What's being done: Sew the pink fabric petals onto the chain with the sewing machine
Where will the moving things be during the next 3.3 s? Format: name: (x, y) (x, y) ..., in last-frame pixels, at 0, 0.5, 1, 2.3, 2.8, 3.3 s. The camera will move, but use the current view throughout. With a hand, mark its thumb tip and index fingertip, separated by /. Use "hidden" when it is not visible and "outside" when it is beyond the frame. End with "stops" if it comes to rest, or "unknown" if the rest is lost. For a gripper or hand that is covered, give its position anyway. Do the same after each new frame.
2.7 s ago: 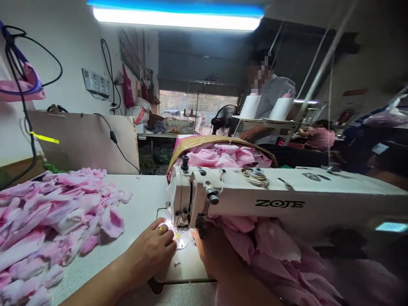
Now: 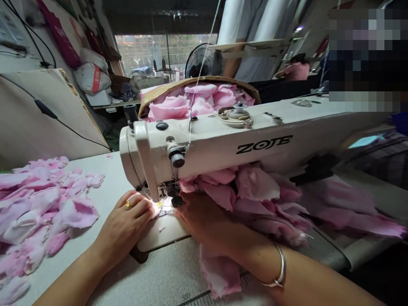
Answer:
left hand: (154, 215)/(157, 212) (159, 217)/(158, 218) (156, 217)/(158, 216) (154, 222)/(158, 222) unknown

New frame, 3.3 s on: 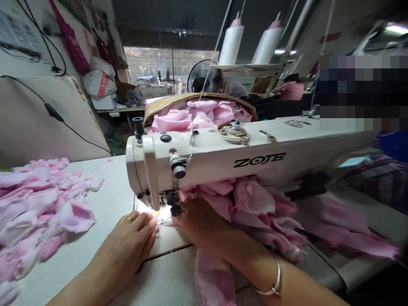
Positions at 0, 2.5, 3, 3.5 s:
pink fabric petal: (154, 221) hidden (153, 213) (142, 201)

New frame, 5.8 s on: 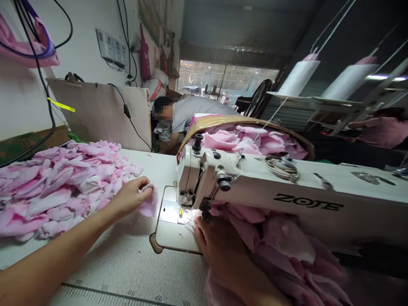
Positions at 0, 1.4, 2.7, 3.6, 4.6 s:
pink fabric petal: (149, 201) (163, 247) (164, 239) (169, 252) (172, 247)
pink fabric petal: (124, 191) (124, 191) (126, 193) (163, 231) (173, 238)
metal tweezers: hidden (174, 265) (177, 254) (192, 247) (176, 264)
left hand: (153, 187)/(150, 192) (164, 236)/(172, 229) (128, 184)/(140, 183) (169, 229)/(167, 230) (174, 234)/(173, 238)
right hand: (199, 227)/(198, 228) (183, 260)/(171, 250) (191, 251)/(175, 246) (177, 250)/(184, 250) (184, 261)/(179, 255)

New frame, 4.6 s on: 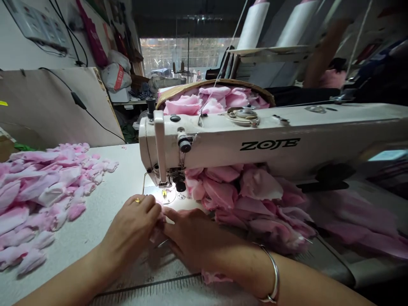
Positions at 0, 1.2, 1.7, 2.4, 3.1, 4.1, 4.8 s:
pink fabric petal: (158, 228) (154, 215) (156, 215) (154, 215) (154, 213) (159, 203) (160, 200)
pink fabric petal: (159, 220) (155, 207) (157, 208) (154, 207) (154, 206) (159, 199) (159, 197)
metal tweezers: (164, 242) (164, 245) (164, 245) (168, 206) (171, 216) hidden hidden
left hand: (158, 215)/(157, 220) (155, 221)/(158, 219) (154, 220)/(164, 217) (157, 224)/(166, 217) (158, 225)/(170, 220) (158, 210)/(169, 202) (157, 210)/(169, 202)
right hand: (172, 237)/(166, 233) (176, 230)/(168, 232) (177, 231)/(170, 232) (172, 215)/(172, 206) (189, 215)/(181, 216) (187, 194)/(184, 200) (186, 198)/(180, 194)

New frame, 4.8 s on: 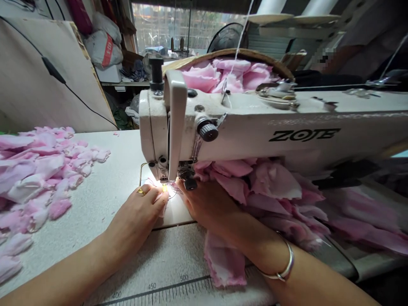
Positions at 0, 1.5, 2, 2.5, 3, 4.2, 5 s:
pink fabric petal: (161, 197) (161, 204) (148, 201) (142, 200) (151, 191) stops
pink fabric petal: (160, 193) (161, 198) (149, 194) (142, 193) (149, 187) stops
small pink fabric piece: (59, 208) (59, 208) (59, 208) (63, 206) (107, 207) (156, 218) (154, 210)
metal tweezers: hidden (172, 199) (167, 210) (170, 213) hidden (177, 215) (169, 211)
left hand: (157, 206)/(171, 197) (160, 203)/(168, 198) (158, 202)/(162, 197) (54, 205)/(49, 213) (105, 210)/(98, 215) (163, 220)/(162, 215) (159, 209)/(158, 196)
right hand: (189, 193)/(181, 188) (184, 205)/(178, 203) (176, 210)/(167, 209) (177, 213)/(166, 212) unknown

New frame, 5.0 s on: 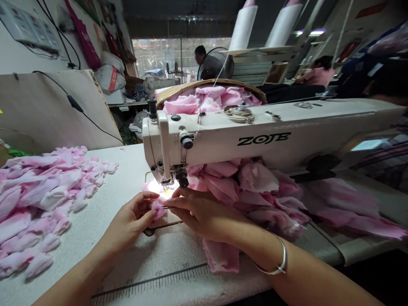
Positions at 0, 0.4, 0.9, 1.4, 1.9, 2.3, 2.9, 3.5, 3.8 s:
pink fabric petal: (155, 190) (155, 190) (155, 190) (155, 190) (155, 190) (160, 191) (163, 196) stops
small pink fabric piece: (158, 210) (160, 206) (158, 206) (160, 206) (162, 205) (167, 200) (173, 198) (167, 200) (163, 202)
metal tweezers: (170, 207) (174, 204) (176, 202) (174, 206) (171, 208) (181, 198) (185, 196) hidden hidden
left hand: (161, 206)/(161, 197) (159, 206)/(159, 196) (155, 206)/(156, 195) (156, 209)/(159, 196) (159, 209)/(160, 195) (164, 203)/(166, 198) (157, 200)/(158, 201) stops
right hand: (174, 208)/(161, 205) (174, 206)/(164, 202) (174, 203)/(167, 198) (172, 207)/(164, 204) (173, 208)/(169, 210) (181, 200)/(179, 204) (185, 198)/(185, 201) (177, 197)/(180, 200) (176, 195)/(176, 196)

